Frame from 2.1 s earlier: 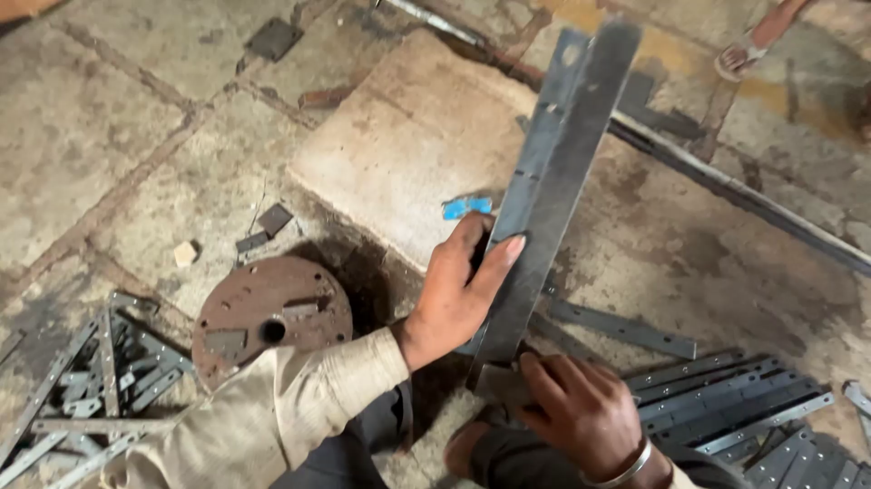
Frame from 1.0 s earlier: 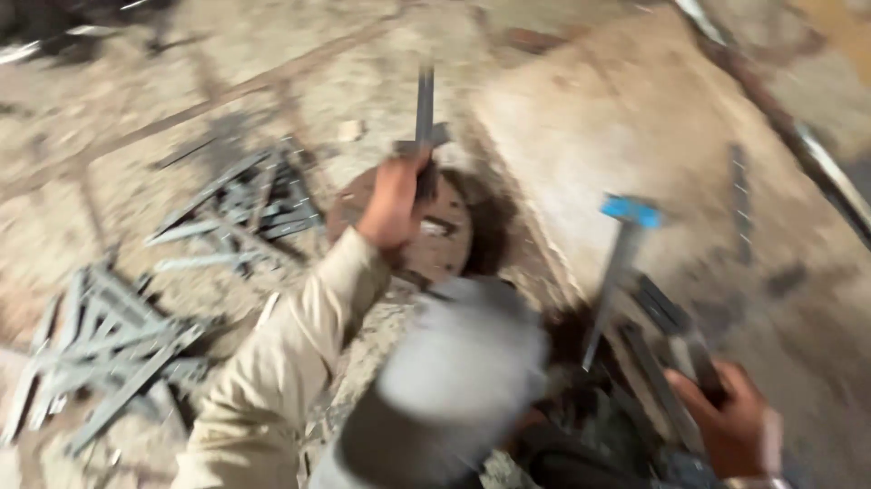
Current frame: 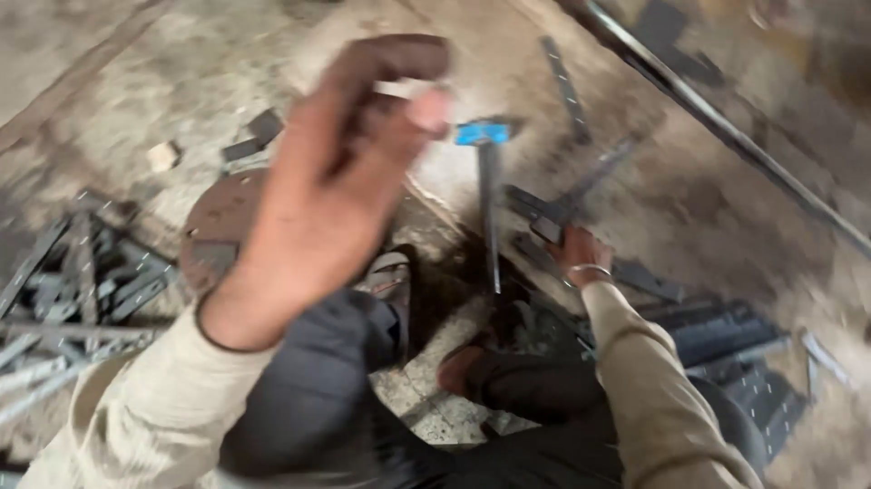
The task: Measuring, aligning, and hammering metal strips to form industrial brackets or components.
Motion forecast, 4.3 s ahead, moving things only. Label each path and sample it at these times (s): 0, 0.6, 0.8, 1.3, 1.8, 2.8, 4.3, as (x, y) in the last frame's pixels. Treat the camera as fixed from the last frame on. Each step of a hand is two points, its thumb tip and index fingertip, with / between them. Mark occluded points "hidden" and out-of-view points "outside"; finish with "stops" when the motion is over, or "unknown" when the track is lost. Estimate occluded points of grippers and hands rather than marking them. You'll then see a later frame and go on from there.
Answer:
perforated steel strip: (565, 90) (565, 90) (565, 90) (586, 61) (405, 114) (394, 93) (412, 179)
steel try square: (588, 183) (639, 178) (633, 165) (660, 162) stops
blue-headed hammer: (489, 190) (489, 190) (489, 190) (489, 190) (489, 190) (498, 156) (450, 145)
left hand: (416, 98)/(424, 64) (540, 108)/(531, 84) (485, 100)/(478, 92) (429, 181)/(435, 192) (404, 131)/(424, 151) (382, 102)/(390, 121) (390, 216)/(396, 230)
right hand: (545, 249)/(563, 247) (591, 220)/(601, 213) (585, 199)/(599, 187) (594, 115)/(605, 103) (419, 148)/(418, 158) (489, 197)/(506, 176) (438, 171)/(443, 183)

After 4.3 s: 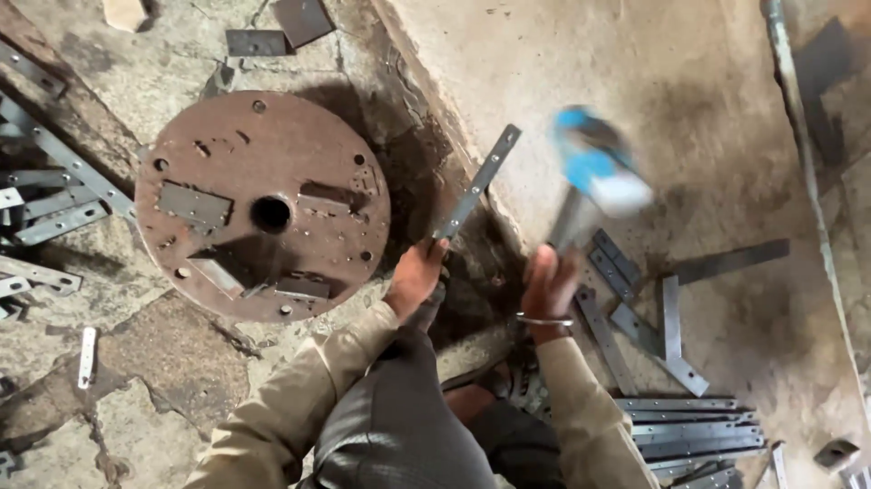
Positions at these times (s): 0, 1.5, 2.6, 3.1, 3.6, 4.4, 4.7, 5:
perforated steel strip: (474, 190) (608, 67) (485, 160) (481, 153) (480, 149) (482, 181) (471, 174) (468, 182)
blue-headed hammer: (572, 215) (561, 218) (563, 208) (601, 233) (578, 221) (584, 223) (668, 221) (545, 176)
left hand: (443, 241)/(440, 252) (564, 117)/(557, 113) (531, 174)/(526, 212) (480, 199)/(483, 217) (481, 207)/(475, 233) (444, 231)/(448, 267) (458, 240)/(445, 243) (452, 242)/(441, 245)
right hand: (547, 243)/(540, 251) (551, 241)/(541, 263) (541, 248)/(533, 258) (571, 277)/(551, 282) (555, 252)/(545, 265) (573, 268)/(555, 280) (627, 259)/(602, 250) (550, 224)/(546, 244)

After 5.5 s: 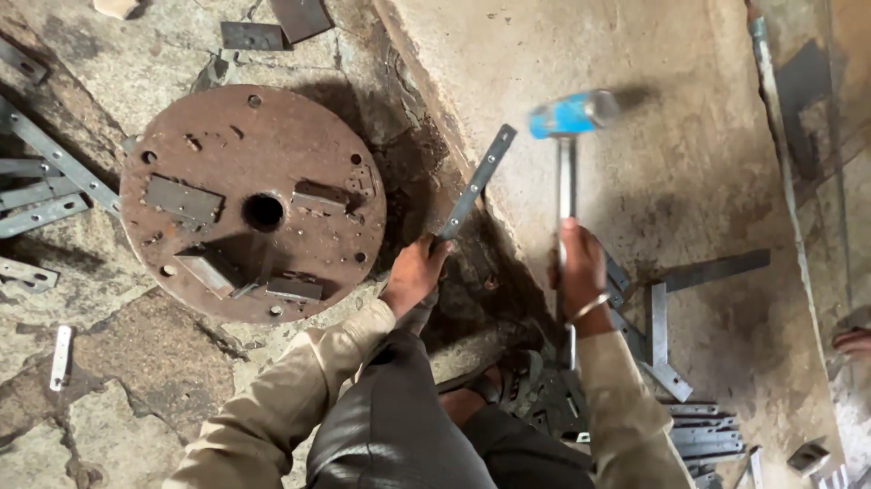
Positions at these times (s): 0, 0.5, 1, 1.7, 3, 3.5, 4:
perforated steel strip: (475, 186) (531, 156) (539, 160) (535, 183) (510, 190) (522, 123) (516, 142)
blue-headed hammer: (566, 183) (595, 183) (597, 182) (597, 183) (596, 185) (603, 239) (548, 232)
left hand: (449, 242)/(436, 247) (516, 171)/(524, 204) (526, 175)/(551, 201) (522, 199)/(550, 219) (498, 269)/(497, 277) (486, 183)/(474, 203) (478, 205)/(466, 225)
right hand: (567, 221)/(556, 244) (590, 231)/(610, 213) (590, 231)/(613, 213) (590, 235)/(613, 215) (585, 230)/(608, 222) (573, 277)/(551, 279) (545, 267)/(542, 281)

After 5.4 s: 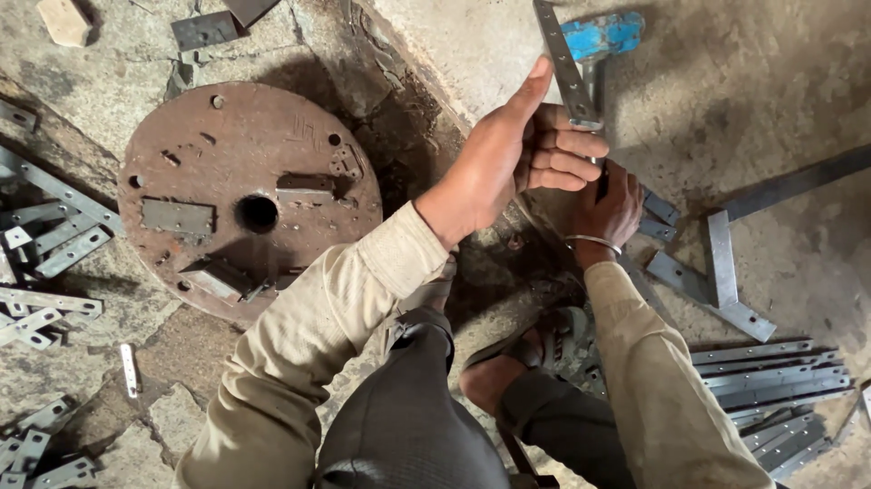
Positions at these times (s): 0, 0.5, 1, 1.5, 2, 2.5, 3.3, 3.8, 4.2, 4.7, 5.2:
perforated steel strip: (565, 65) (502, 103) (490, 113) (494, 126) (488, 144) (473, 153) (477, 153) (467, 148) (467, 148) (472, 144) (474, 142)
steel try square: (789, 186) (789, 186) (789, 186) (789, 186) (789, 186) (789, 186) (779, 209) (642, 121) (485, 152) (479, 163) (478, 164)
blue-headed hammer: (600, 109) (598, 120) (608, 174) (630, 173) (547, 195) (595, 138) (593, 125) stops
left hand: (533, 72)/(578, 127) (462, 163)/(469, 193) (430, 193)/(428, 175) (434, 202)/(433, 192) (436, 215)/(430, 200) (438, 215)/(445, 225) (459, 183)/(476, 204) (463, 195)/(473, 206) (456, 208)/(462, 220) (460, 207)/(469, 217) (464, 208)/(475, 216)
right hand: (594, 176)/(605, 161) (581, 174)/(602, 184) (585, 236)/(570, 250) (616, 225)/(595, 240) (558, 235)/(552, 254) (583, 184)/(598, 191) (686, 257)/(716, 247) (571, 265)/(594, 226) (500, 290)/(499, 251) stops

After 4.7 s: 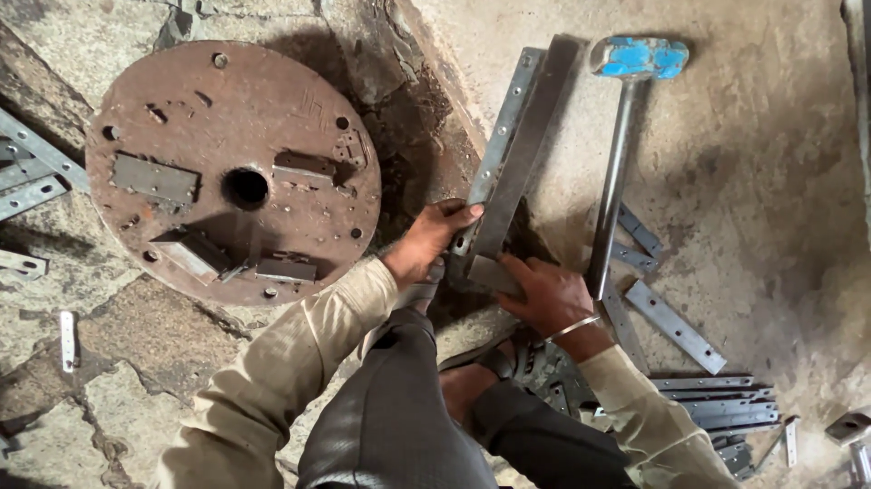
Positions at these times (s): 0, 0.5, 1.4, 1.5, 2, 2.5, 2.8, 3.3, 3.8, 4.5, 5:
perforated steel strip: (499, 147) (500, 145) (544, 96) (551, 92) (551, 81) (553, 84) (551, 87) (495, 105) (507, 131) (506, 118) (541, 148)
steel try square: (519, 166) (515, 167) (561, 127) (569, 120) (569, 110) (570, 112) (569, 116) (575, 125) (539, 150) (551, 146) (579, 205)
left hand: (479, 207)/(483, 218) (482, 209)/(487, 218) (501, 199)/(504, 208) (503, 200)/(509, 203) (500, 199)/(505, 208) (501, 201)/(506, 209) (501, 201)/(504, 211) (467, 166)/(474, 174) (492, 196)/(492, 201) (489, 195)/(497, 190) (514, 235)/(538, 230)
right hand: (500, 299)/(503, 259) (500, 299)/(502, 255) (514, 291)/(518, 254) (513, 290)/(519, 251) (513, 291)/(517, 250) (510, 289)/(517, 251) (512, 291)/(518, 252) (518, 283)/(526, 247) (510, 291)/(516, 255) (511, 285)/(524, 252) (525, 304)/(570, 260)

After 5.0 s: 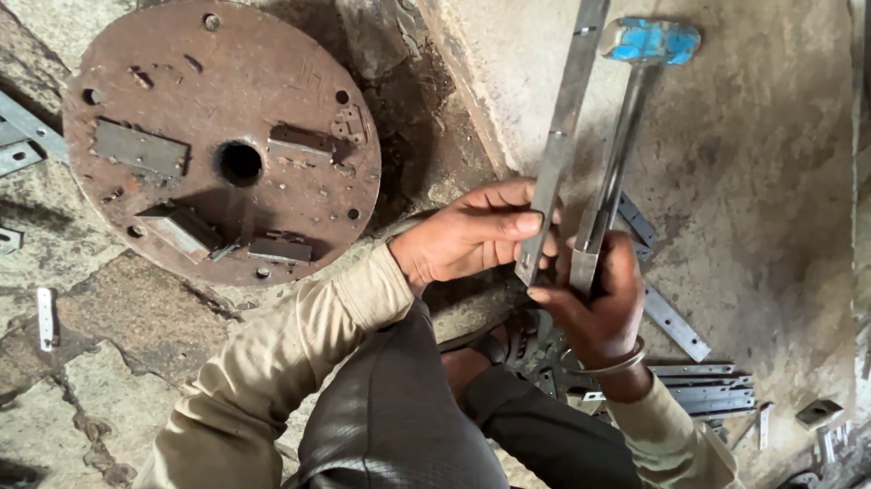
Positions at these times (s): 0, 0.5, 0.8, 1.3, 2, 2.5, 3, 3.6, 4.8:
perforated steel strip: (561, 129) (535, 113) (483, 65) (463, 75) (494, 179) (491, 168) (491, 168) (488, 170) (514, 227)
steel try square: (603, 190) (619, 183) (717, 170) (742, 161) stops
blue-headed hammer: (630, 115) (630, 115) (630, 115) (630, 115) (630, 115) (637, 172) (644, 222) (597, 195) (630, 168)
left hand: (527, 220)/(551, 215) (525, 195)/(546, 179) (504, 134)/(505, 126) (509, 163)/(505, 142) (464, 210)/(440, 215) (463, 194)/(442, 201) (461, 198)/(441, 201) (461, 200)/(441, 203) (485, 242)/(457, 242)
right hand: (531, 291)/(580, 248) (559, 260)/(597, 238) (621, 213)/(661, 210) (520, 198)/(537, 165) (593, 162)/(657, 115) (599, 209)/(591, 220) (604, 243)/(591, 243) (593, 225)/(589, 242) (609, 216)/(600, 199)

